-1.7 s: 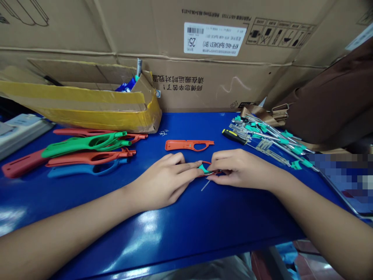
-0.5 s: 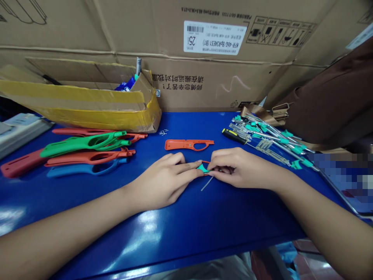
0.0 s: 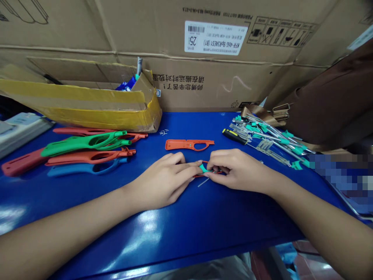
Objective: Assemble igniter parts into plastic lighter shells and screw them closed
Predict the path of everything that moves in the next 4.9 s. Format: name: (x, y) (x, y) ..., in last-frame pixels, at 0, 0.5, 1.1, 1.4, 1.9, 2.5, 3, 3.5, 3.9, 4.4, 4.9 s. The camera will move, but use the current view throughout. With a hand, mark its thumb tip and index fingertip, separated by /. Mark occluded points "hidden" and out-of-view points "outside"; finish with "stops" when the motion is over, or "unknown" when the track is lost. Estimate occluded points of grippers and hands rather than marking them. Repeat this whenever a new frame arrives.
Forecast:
small clear gas cartridge: hidden hidden hidden hidden hidden hidden hidden hidden (242, 128) (230, 123) (185, 163)
left hand: (192, 179)/(202, 174) (192, 179)/(202, 175) (192, 178)/(203, 176) (192, 177)/(202, 172) (192, 177)/(201, 170) (191, 176)/(199, 163) (191, 175)/(197, 165) (187, 179)/(196, 167) (189, 177)/(199, 165) (194, 175)/(199, 155) (190, 164)/(190, 167)
right hand: (208, 173)/(213, 176) (208, 172)/(208, 174) (213, 164)/(210, 168) (211, 175)/(208, 175) (207, 173)/(207, 173) (213, 170)/(209, 169) (221, 145)/(219, 145) (247, 135)/(245, 135) (246, 135)/(246, 133) (233, 129)/(232, 125) (209, 178)/(205, 165)

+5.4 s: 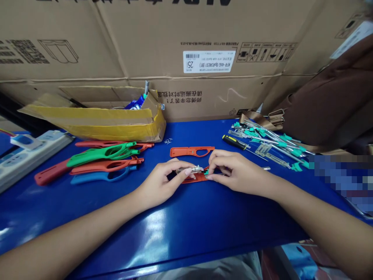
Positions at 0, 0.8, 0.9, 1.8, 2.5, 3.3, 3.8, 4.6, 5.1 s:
left hand: (191, 171)/(198, 170) (191, 176)/(196, 169) (193, 179)/(198, 172) stops

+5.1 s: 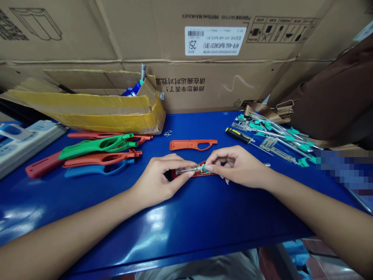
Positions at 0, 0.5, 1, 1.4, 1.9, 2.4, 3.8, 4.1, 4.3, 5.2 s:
left hand: (193, 173)/(200, 167) (194, 175)/(201, 167) (194, 175)/(202, 169) (194, 175)/(202, 169) (195, 174)/(201, 167) (194, 173)/(199, 166) (190, 174)/(196, 171) (187, 173)/(192, 171) (187, 174)/(192, 172) (188, 179)/(202, 173)
right hand: (205, 167)/(206, 171) (205, 168)/(206, 171) (205, 169)/(206, 173) (204, 170)/(205, 174) (205, 166)/(204, 172) (206, 167)/(205, 170) (207, 175)/(202, 169) (210, 180)/(198, 169) (212, 187)/(196, 173) (216, 173)/(215, 173)

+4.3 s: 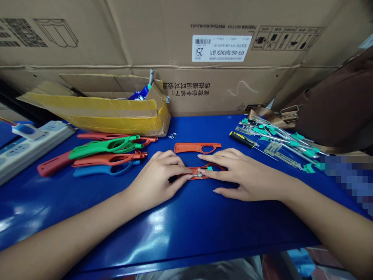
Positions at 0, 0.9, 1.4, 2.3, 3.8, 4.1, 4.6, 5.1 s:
orange lighter cover half: (196, 148) (196, 148) (196, 148) (196, 148) (208, 150) (206, 149) (207, 149) (201, 147)
left hand: (192, 176)/(196, 175) (192, 182)/(206, 176) (191, 180)/(209, 176) (189, 182)/(212, 176) (186, 177)/(191, 177) (185, 178)/(190, 178) (186, 178)/(191, 177) (184, 167)/(196, 154)
right hand: (216, 190)/(200, 176) (220, 176)/(219, 176) (220, 173)/(219, 175) (224, 173)/(221, 175) (216, 160)/(213, 151) (218, 204)/(198, 179) (223, 157)/(210, 153) (222, 150)/(223, 151)

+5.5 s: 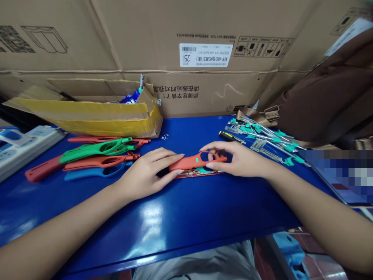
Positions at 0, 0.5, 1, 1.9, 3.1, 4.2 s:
orange lighter shell with teal trigger and metal nozzle: (194, 173) (194, 174) (193, 174) (192, 169) (190, 169) (186, 160)
orange lighter cover half: (195, 161) (194, 169) (193, 170) (192, 166) (190, 165) (186, 157)
left hand: (178, 170)/(187, 157) (181, 177)/(186, 169) (177, 177)/(183, 170) (184, 174)/(185, 167) (190, 177)/(194, 163) (178, 165)/(183, 163)
right hand: (207, 166)/(201, 153) (208, 176)/(201, 166) (205, 178)/(200, 167) (207, 169)/(202, 169) (205, 169)/(195, 160) (219, 156)/(217, 155)

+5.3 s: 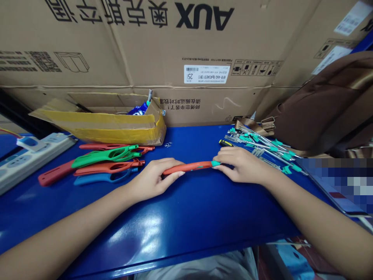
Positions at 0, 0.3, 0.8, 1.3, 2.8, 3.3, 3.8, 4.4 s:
orange lighter shell with teal trigger and metal nozzle: (189, 168) (192, 170) (193, 173) (195, 176) (195, 178) (201, 179) stops
orange lighter cover half: (189, 166) (192, 168) (193, 170) (194, 174) (195, 176) (200, 177) stops
black and yellow screwdriver: (228, 145) (228, 145) (228, 143) (214, 152) (184, 133) (210, 141) (210, 146) (210, 148)
tiny silver screw: hidden hidden hidden hidden (165, 140) (183, 160) (184, 168) (186, 172)
left hand: (184, 175)/(189, 170) (184, 175)/(191, 164) (182, 177)/(187, 165) (186, 182)/(190, 171) (182, 186)/(190, 172) (189, 178)/(186, 161) (185, 172)/(188, 173) (187, 175)/(190, 177)
right hand: (215, 166)/(214, 167) (223, 168)/(221, 168) (228, 144)/(231, 143) (216, 154)/(216, 150) (187, 134)/(195, 127) (220, 129)/(223, 130) (220, 133)/(221, 135) (220, 134)/(222, 135)

